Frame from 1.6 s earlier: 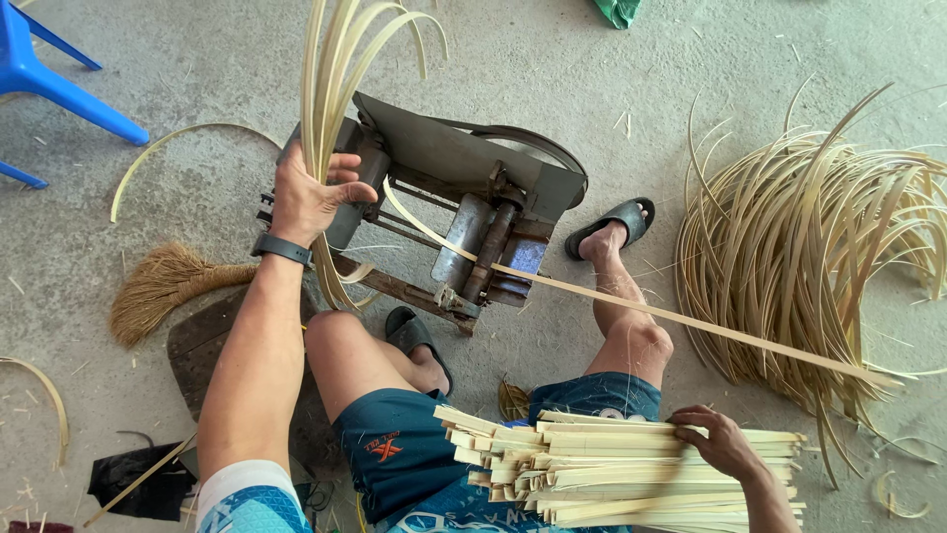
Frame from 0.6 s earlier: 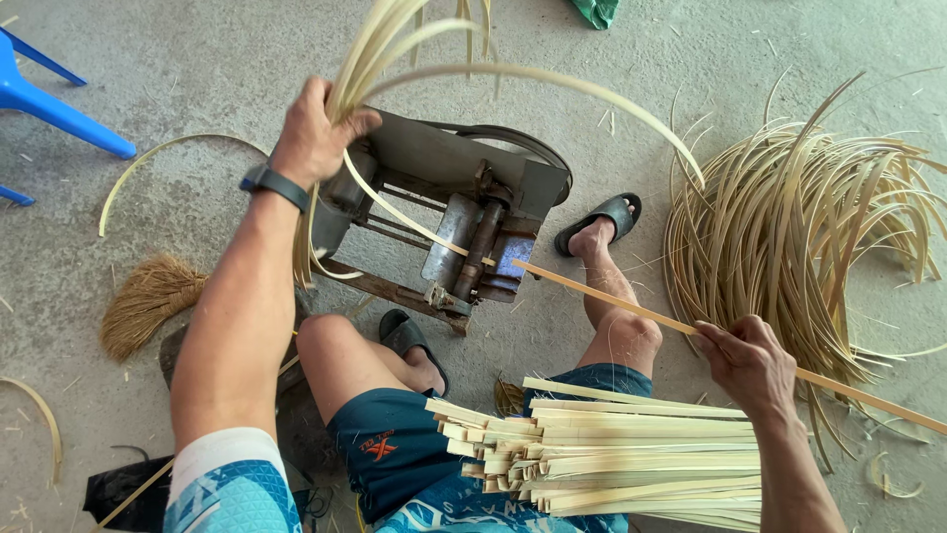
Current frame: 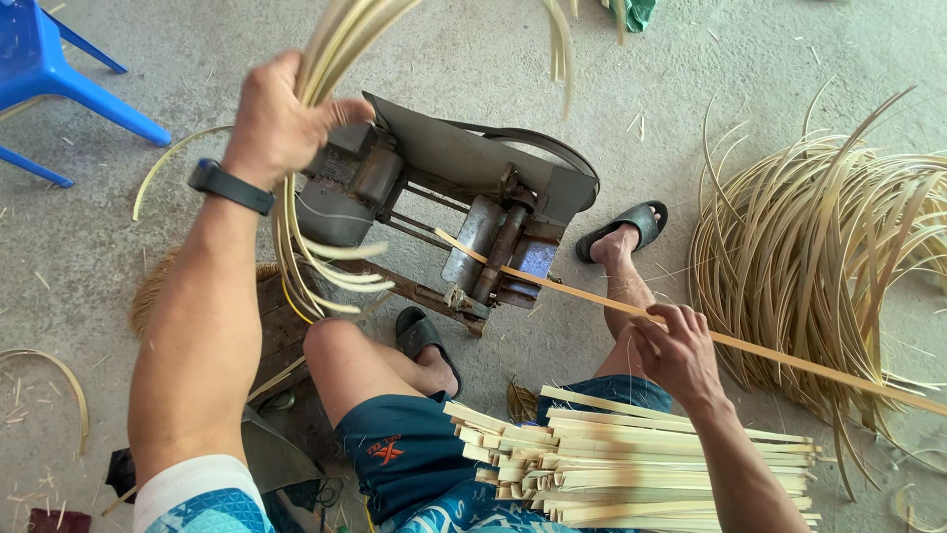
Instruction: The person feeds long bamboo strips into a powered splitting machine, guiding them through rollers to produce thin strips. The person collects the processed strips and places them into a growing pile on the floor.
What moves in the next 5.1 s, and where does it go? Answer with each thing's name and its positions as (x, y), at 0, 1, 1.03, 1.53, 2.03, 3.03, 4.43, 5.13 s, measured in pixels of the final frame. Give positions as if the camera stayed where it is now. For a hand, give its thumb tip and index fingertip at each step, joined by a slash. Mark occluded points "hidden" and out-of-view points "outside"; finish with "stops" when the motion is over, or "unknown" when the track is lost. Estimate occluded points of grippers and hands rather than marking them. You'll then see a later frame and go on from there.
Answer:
bunch of curved bamboo strips: (315, 81) (361, 107) (361, 104) (376, 28) (836, 159) hidden hidden hidden
long bamboo strip: (688, 327) (403, 224) (396, 218) (348, 180) hidden hidden hidden hidden
long bamboo strip: hidden hidden hidden hidden hidden (660, 386) (656, 314) (459, 187)
left hand: (377, 113)/(333, 89) (392, 171)/(366, 121) (390, 168)/(366, 119) (427, 69)/(389, 26) outside (620, 368)/(608, 364) (436, 230)/(438, 227) (434, 202)/(435, 192)
right hand: (637, 332)/(636, 317) (621, 356)/(619, 344) (618, 354)/(616, 343) (543, 305)/(551, 257) (803, 168)/(808, 142) (683, 397)/(671, 386) (704, 427)/(699, 412) (749, 365)/(749, 354)

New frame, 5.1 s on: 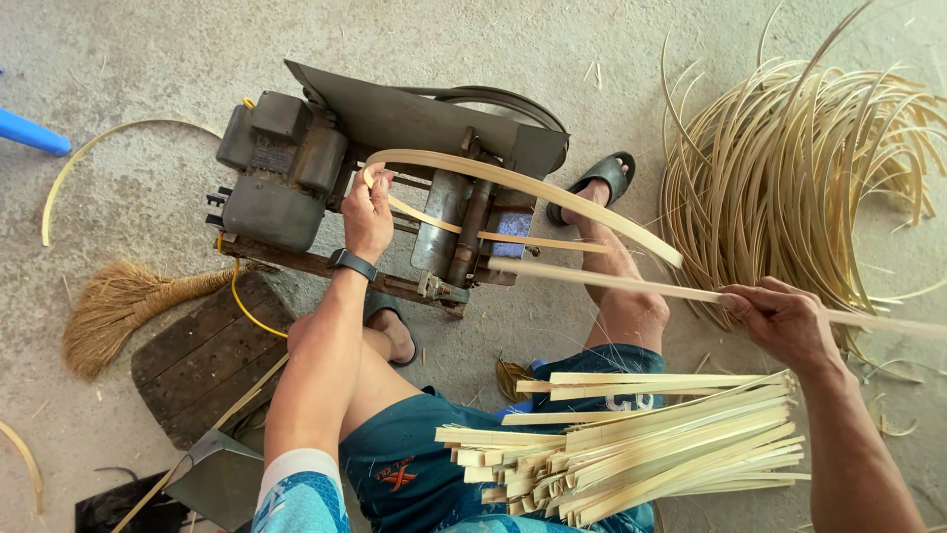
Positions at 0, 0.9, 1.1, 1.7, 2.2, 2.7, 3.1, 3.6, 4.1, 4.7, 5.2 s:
bunch of curved bamboo strips: hidden hidden hidden hidden (355, 104) (129, 63) (262, 119) (318, 127) (341, 127) (326, 117) (142, 83)
long bamboo strip: (407, 157) (302, 101) (302, 89) (399, 92) hidden hidden hidden hidden hidden hidden hidden
long bamboo strip: (725, 299) (670, 272) (653, 266) (392, 155) (414, 62) hidden hidden hidden hidden hidden hidden
long bamboo strip: hidden hidden hidden (701, 361) (716, 341) (697, 289) (707, 289) (654, 280) (497, 254) (390, 152) hidden
long bamboo strip: hidden hidden hidden hidden hidden hidden hidden hidden (695, 368) (707, 330) (712, 300)
left hand: (382, 178)/(381, 166) (316, 151)/(326, 153) (359, 195)/(346, 181) (387, 189)/(383, 182) (362, 131)/(362, 131) (117, 59)/(171, 84) (301, 178)/(324, 171) (394, 206)/(361, 187) (387, 201)/(377, 196) (371, 188)/(368, 187) (194, 104)/(202, 110)
right hand: (726, 301)/(726, 289) (680, 314)/(678, 305) (700, 375)/(684, 348) (707, 367)/(702, 356) (720, 349)/(710, 339) (721, 297)/(706, 283) (693, 290)/(681, 274) (687, 346)/(681, 332) (702, 374)/(692, 365) (724, 338)/(714, 319) (707, 310)/(701, 293)

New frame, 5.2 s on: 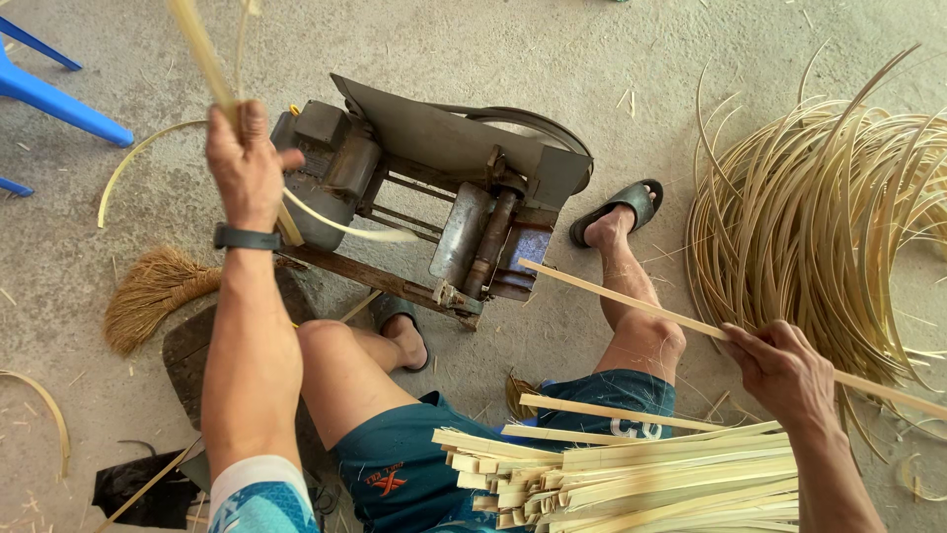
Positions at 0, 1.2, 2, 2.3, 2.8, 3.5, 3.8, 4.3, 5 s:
bunch of curved bamboo strips: (219, 86) (334, 133) (221, 66) (189, 101) (104, 128) (120, 176) (178, 143) (152, 69) (102, 167)
long bamboo strip: (732, 338) (456, 247) (315, 191) hidden hidden hidden hidden hidden hidden
long bamboo strip: hidden (692, 396) (737, 340) (707, 326) (620, 300) (378, 187) (300, 126) (210, 66) hidden
left hand: (261, 107)/(265, 114) (389, 199)/(382, 202) (248, 75)/(252, 89) (236, 104)/(219, 109) (146, 135)/(150, 130) (240, 251)/(217, 217) (310, 222)/(251, 174) (223, 127)/(227, 121) (74, 134)/(121, 168)
right hand: (726, 347)/(721, 329) (707, 405)/(695, 399) (723, 337)/(728, 332) (665, 320)/(671, 307) (532, 298)/(529, 269) (386, 208)/(394, 206) (302, 163)/(324, 162) (520, 99)/(521, 76) (676, 427)/(666, 411)

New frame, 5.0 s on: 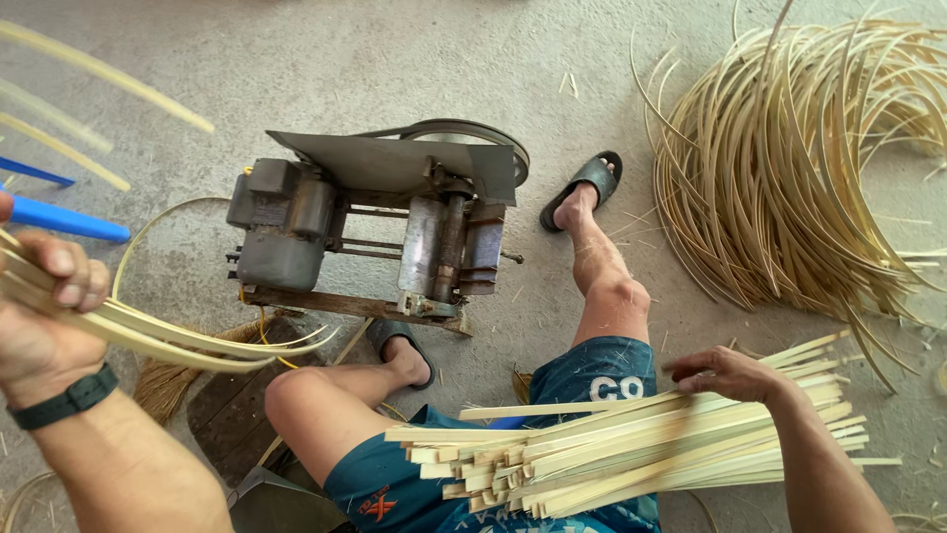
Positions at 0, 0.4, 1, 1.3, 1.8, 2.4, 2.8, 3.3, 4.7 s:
bunch of curved bamboo strips: (37, 281) (73, 316) (226, 235) (287, 220) (261, 229) (273, 232) (225, 201) (172, 218) (257, 195)
long bamboo strip: hidden (662, 357) (676, 282) (647, 279) (588, 275) (272, 228) (202, 195) hidden hidden
long bamboo strip: hidden (641, 362) (641, 362) (641, 362) (682, 365) (666, 296) (685, 282) (628, 264) (330, 126)
left hand: (1, 259)/(57, 277) (42, 278)/(75, 305) (282, 249)/(292, 242) (346, 243)/(333, 241) (344, 231)/(267, 234) (340, 234)/(295, 238) (258, 204)/(252, 201) (221, 216)/(211, 221) (294, 208)/(287, 206)
right hand: (682, 386)/(670, 373) (665, 365)/(659, 360) (607, 275)/(609, 274) (578, 280)/(577, 265) (695, 365)/(679, 351) (676, 304)/(670, 288) (676, 285)/(676, 271) (607, 283)/(606, 266) (710, 366)/(700, 356)

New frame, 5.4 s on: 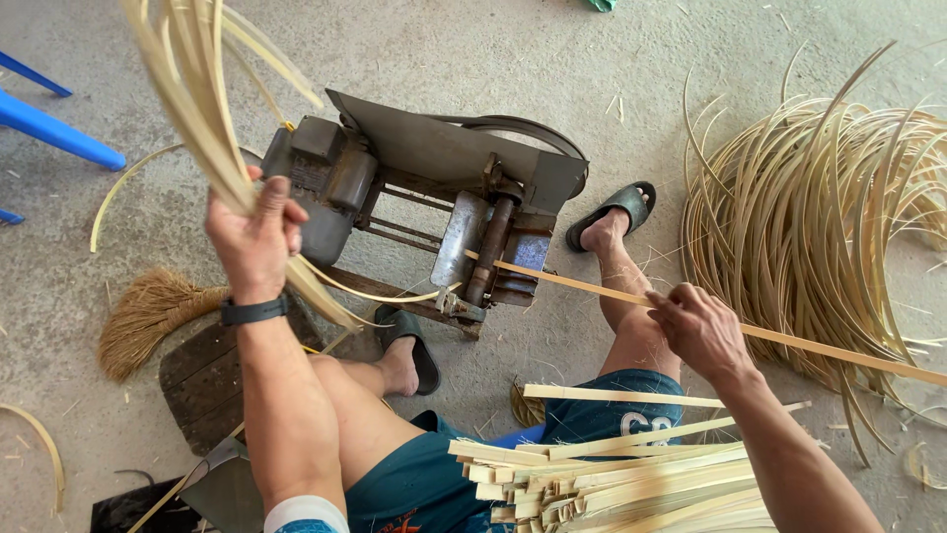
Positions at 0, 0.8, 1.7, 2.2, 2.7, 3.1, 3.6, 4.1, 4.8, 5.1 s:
bunch of curved bamboo strips: (215, 148) (280, 151) (305, 136) (282, 202) (283, 197) (302, 163) (330, 145) (263, 168) (307, 158) (335, 149)
long bamboo strip: (703, 318) (554, 278) (472, 47) hidden hidden hidden hidden hidden hidden hidden
long bamboo strip: (666, 398) (695, 367) (733, 320) (688, 319) (495, 268) (495, 268) (419, 166) hidden hidden hidden
long bamboo strip: hidden hidden hidden hidden (678, 418) (761, 349) (733, 319) (675, 293) (453, 258) (361, 201)
left hand: (275, 175)/(259, 170) (366, 197)/(314, 166) (346, 156)/(317, 142) (322, 192)/(310, 205) (335, 206)/(308, 199) (374, 232)/(328, 183) (373, 176)/(344, 172) (334, 188)/(297, 183) (366, 203)/(346, 195) (379, 196)/(357, 190)
right hand: (656, 316)/(648, 294) (701, 379)/(694, 367) (739, 326)/(743, 317) (667, 350)/(669, 342) (688, 420)/(680, 415) (766, 356)/(763, 341) (700, 316)/(706, 307) (624, 315)/(625, 294) (676, 456)/(664, 441) (667, 447)/(664, 444)

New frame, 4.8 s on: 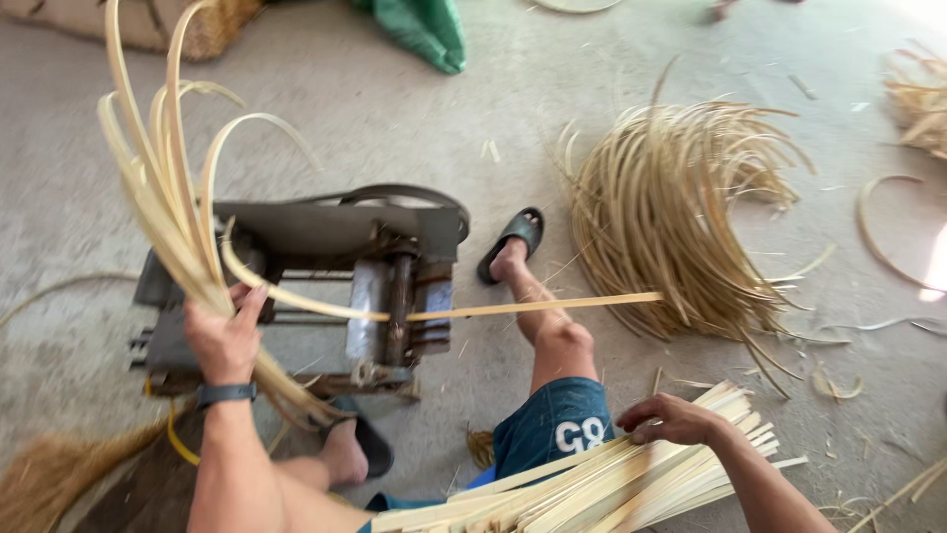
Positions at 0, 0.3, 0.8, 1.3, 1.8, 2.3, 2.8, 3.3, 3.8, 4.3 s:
bunch of curved bamboo strips: (189, 259) (218, 243) (128, 250) outside (88, 308) (162, 271) (224, 235) (213, 233) (108, 255) (132, 248)
long bamboo strip: (370, 315) (260, 287) (224, 230) hidden hidden hidden hidden hidden hidden hidden
long bamboo strip: hidden (607, 431) (618, 376) (653, 307) (610, 301) (568, 300) (308, 266) (313, 226) hidden hidden
long bamboo strip: hidden (601, 438) (612, 394) (571, 401) (571, 401) (587, 391) (658, 325) (642, 305) (585, 303) (520, 310)
left hand: (264, 287)/(242, 285) (276, 277)/(253, 276) (196, 257)/(167, 257) (62, 275)/(24, 280) (179, 309)/(145, 299) (267, 290)/(204, 275) (287, 279)/(248, 256) (266, 248)/(233, 250) (191, 259)/(140, 258) (201, 267)/(155, 269)
right hand: (633, 439)/(620, 428) (623, 433)/(620, 431) (630, 380)/(626, 372) (653, 315)/(650, 305) (587, 307)/(585, 290) (624, 383)/(618, 367) (683, 334)/(666, 329) (687, 314)/(686, 300) (585, 327)/(578, 315) (509, 362)/(505, 356)

